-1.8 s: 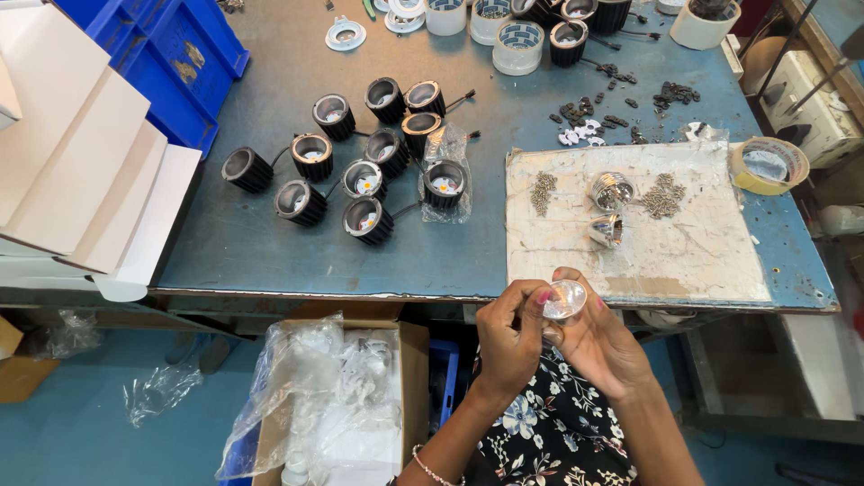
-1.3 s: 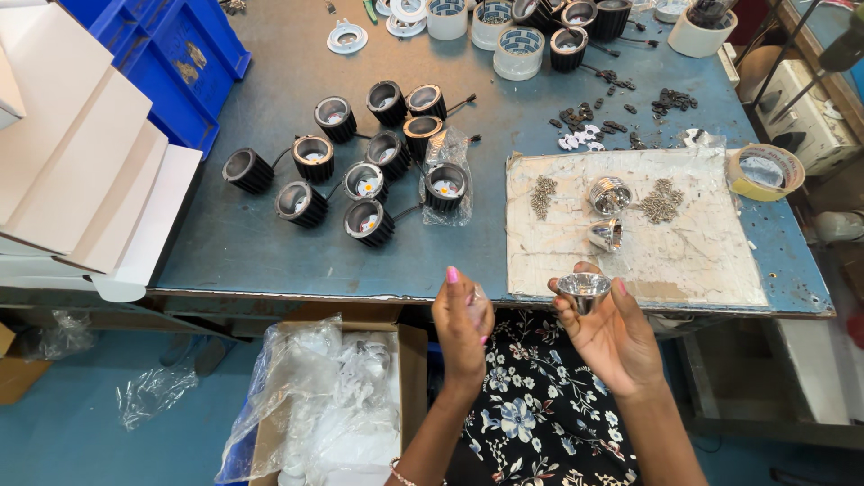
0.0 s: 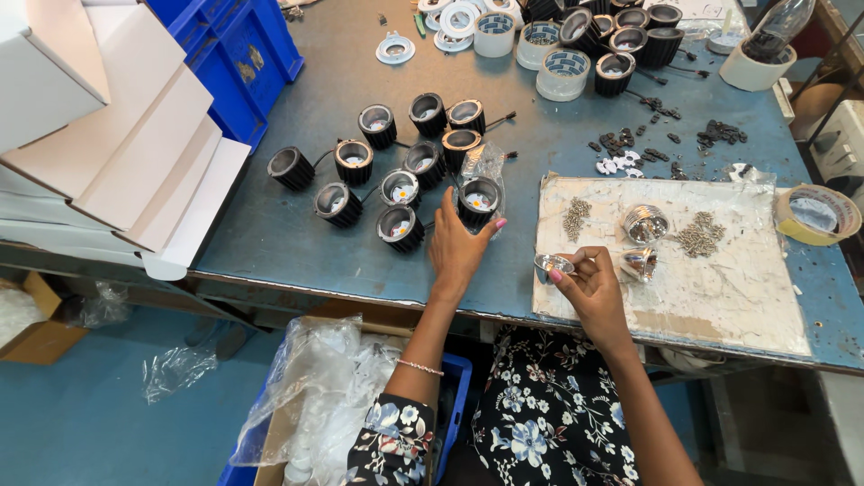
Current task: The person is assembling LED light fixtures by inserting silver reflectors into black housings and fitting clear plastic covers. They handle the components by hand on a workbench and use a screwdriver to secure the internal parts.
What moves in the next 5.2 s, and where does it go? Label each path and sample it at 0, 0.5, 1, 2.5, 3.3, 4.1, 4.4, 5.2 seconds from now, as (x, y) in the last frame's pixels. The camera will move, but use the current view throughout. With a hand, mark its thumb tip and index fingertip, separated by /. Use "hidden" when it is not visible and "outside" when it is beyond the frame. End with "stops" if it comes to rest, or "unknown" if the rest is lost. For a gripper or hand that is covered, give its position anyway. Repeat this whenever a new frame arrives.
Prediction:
silver reflector with clear cover: (553, 267) (553, 268) (553, 267) (561, 298) (525, 291) (524, 285) (525, 284) (623, 144)
black ribbed LED housing: (400, 228) (400, 228) (397, 237) (526, 293) (525, 293) (522, 289) (522, 288) (608, 149)
left hand: (507, 222)/(446, 188) (455, 234)/(394, 215) (426, 239)/(380, 220) (538, 323)/(519, 263) (540, 319)/(517, 262) (536, 314)/(515, 262) (540, 313)/(515, 261) (529, 293)/(481, 229)
right hand: (555, 273)/(571, 259) (554, 278)/(573, 263) (552, 277)/(569, 256) (553, 327)/(555, 274) (523, 318)/(523, 269) (524, 306)/(525, 265) (524, 305)/(531, 265) (620, 145)/(626, 121)

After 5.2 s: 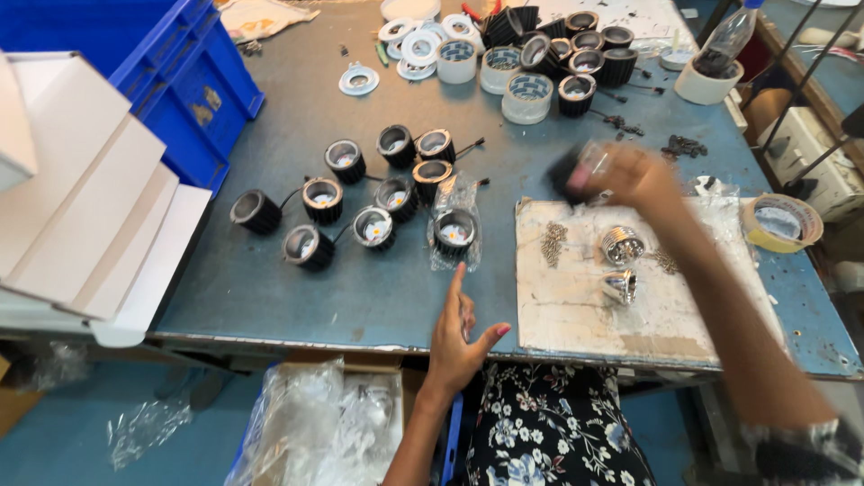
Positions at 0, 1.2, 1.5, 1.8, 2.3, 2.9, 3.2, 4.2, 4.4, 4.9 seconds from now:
black ribbed LED housing: (576, 177) (663, 103) stops
large clear plastic bag: (297, 425) (297, 425) (297, 425) (297, 425) (291, 407) (289, 418) (288, 416) (287, 425) (287, 425) (277, 428)
left hand: (512, 328)/(457, 264) (477, 314)/(493, 339) (459, 349)/(483, 351) (380, 321)/(407, 334) (280, 433)/(283, 433) (300, 403)/(296, 406) (300, 401)/(297, 403) (297, 400)/(293, 406) (297, 398)/(293, 405) (280, 446)/(280, 456)
right hand: (588, 174)/(590, 148) (668, 301)/(657, 298) (658, 316)/(662, 307) (662, 312)/(663, 308) (660, 314)/(650, 308) (658, 308)/(646, 301) (668, 308)/(657, 302) (648, 318)/(638, 309) (646, 318)/(639, 311) (650, 311)/(639, 306)

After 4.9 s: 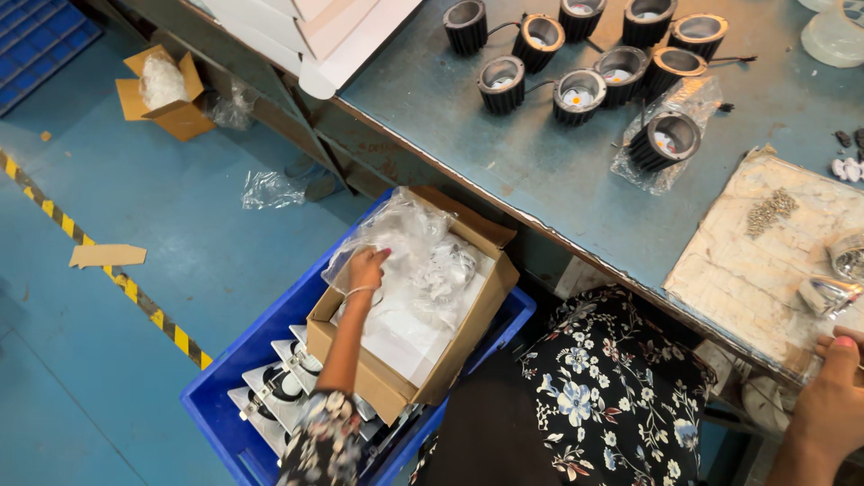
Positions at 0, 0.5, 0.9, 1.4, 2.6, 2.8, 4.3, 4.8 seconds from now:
clear round plastic cover: hidden hidden (824, 376) (800, 356) (825, 445) (813, 440) (775, 445) (800, 453)
stack of clear plastic covers: hidden (537, 297) (754, 276) (782, 273) stops
left hand: (387, 254)/(383, 261) (501, 288)/(510, 270) (749, 269)/(724, 255) (708, 251)/(684, 236) (783, 443)/(784, 442) (781, 445)/(773, 442) (772, 458)/(768, 459) (737, 438)/(745, 438)
right hand: (845, 348)/(831, 337) (828, 348)/(824, 344) (852, 361)/(844, 353) (790, 340)/(787, 331) (841, 466)/(820, 464) (824, 460)/(804, 459) (794, 461)/(759, 431) (815, 470)/(811, 455)

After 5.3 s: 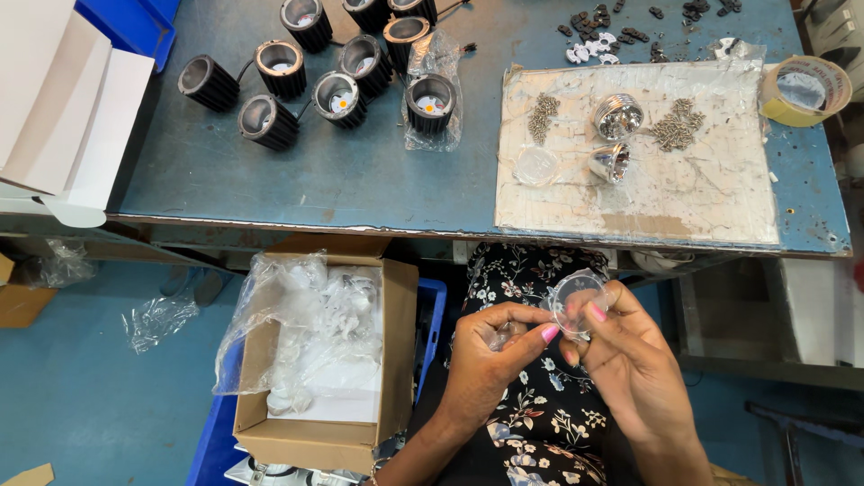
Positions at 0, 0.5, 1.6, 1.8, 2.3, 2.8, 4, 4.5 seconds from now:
clear round plastic cover: (579, 302) (557, 312) (577, 309) (566, 306) (576, 316) (560, 301) (667, 279) (670, 276)
silver cone reflector: (610, 163) (610, 163) (610, 163) (610, 163) (610, 163) (610, 163) (599, 151) (591, 150)
thin clear protective film: hidden hidden (535, 318) (521, 318) (512, 339) (506, 310) hidden hidden
left hand: (549, 331)/(555, 322) (547, 330)/(548, 331) (511, 320)/(514, 317) (497, 298)/(500, 299) (508, 297)/(523, 295) (546, 300)/(536, 307) (588, 170)/(587, 163) (587, 165)/(575, 162)
right hand: (601, 308)/(599, 312) (576, 312)/(554, 306) (609, 309)/(594, 312) (594, 310)/(583, 311) (607, 310)/(594, 311) (595, 309)/(585, 303) (705, 295)/(694, 291) (710, 296)/(700, 290)

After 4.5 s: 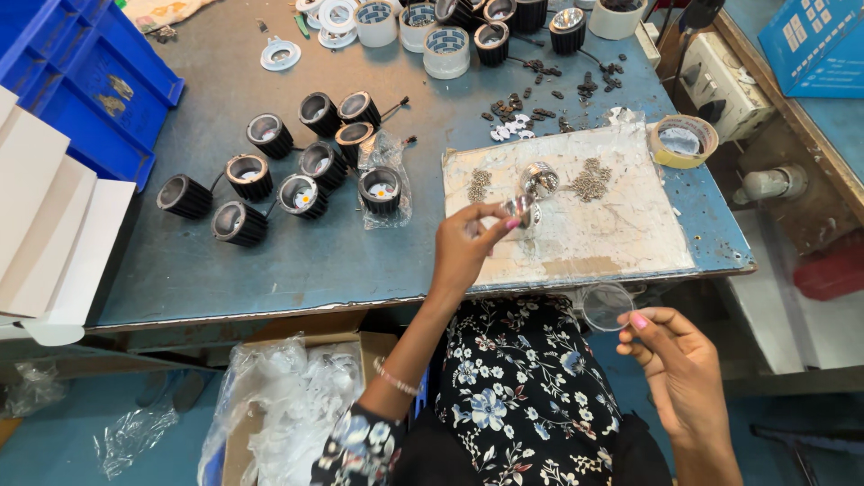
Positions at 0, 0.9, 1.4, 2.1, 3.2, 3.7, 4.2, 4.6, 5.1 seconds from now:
clear round plastic cover: (607, 306) (554, 328) (555, 336) (549, 341) (540, 353) (539, 354) (531, 343) (539, 367) (532, 347)
silver cone reflector: (517, 209) (549, 333) (554, 339) (549, 342) (540, 355) (539, 355) (531, 346) (538, 369) (532, 349)
left hand: (516, 222)/(508, 220) (555, 368)/(545, 320) (553, 372)/(550, 340) (534, 350)/(529, 317) (531, 346)/(547, 324) (529, 345)/(544, 325) (525, 346)/(532, 315) (532, 364)/(546, 339) (536, 360)/(534, 320)
right hand: (643, 320)/(635, 316) (597, 360)/(581, 342) (592, 336)/(560, 310) (563, 347)/(547, 319) (561, 339)/(532, 333) (556, 344)/(531, 335) (552, 340)/(529, 325) (548, 364)/(525, 347) (545, 348)/(523, 332)

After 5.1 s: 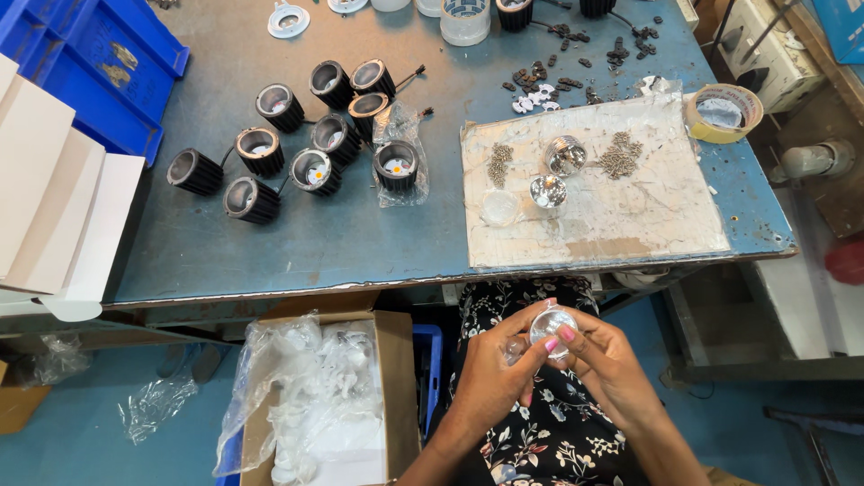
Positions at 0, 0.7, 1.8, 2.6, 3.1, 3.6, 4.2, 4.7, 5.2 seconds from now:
clear round plastic cover: (552, 331) (558, 353) (550, 334) (546, 367) (544, 361) (550, 372) (542, 345) (539, 358) (538, 339)
silver cone reflector: (552, 333) (558, 355) (550, 336) (546, 370) (544, 364) (550, 374) (542, 347) (539, 360) (537, 343)
thin clear protective film: (513, 350) (513, 357) (511, 354) (509, 362) (505, 361) (503, 357) (502, 353) (493, 348) (484, 343)
left hand: (558, 345)/(555, 304) (553, 357)/(561, 327) (547, 341)/(550, 309) (546, 360)/(558, 344) (537, 355)/(552, 334) (543, 364)/(563, 340) (535, 337)/(545, 324) (540, 344)/(550, 332) (522, 326)/(527, 314)
right hand: (565, 332)/(541, 315) (562, 352)/(537, 337) (556, 337)/(533, 331) (549, 362)/(523, 356) (562, 358)/(530, 354) (551, 369)/(523, 367) (552, 337)/(524, 338) (546, 352)/(521, 346) (571, 331)/(533, 329)

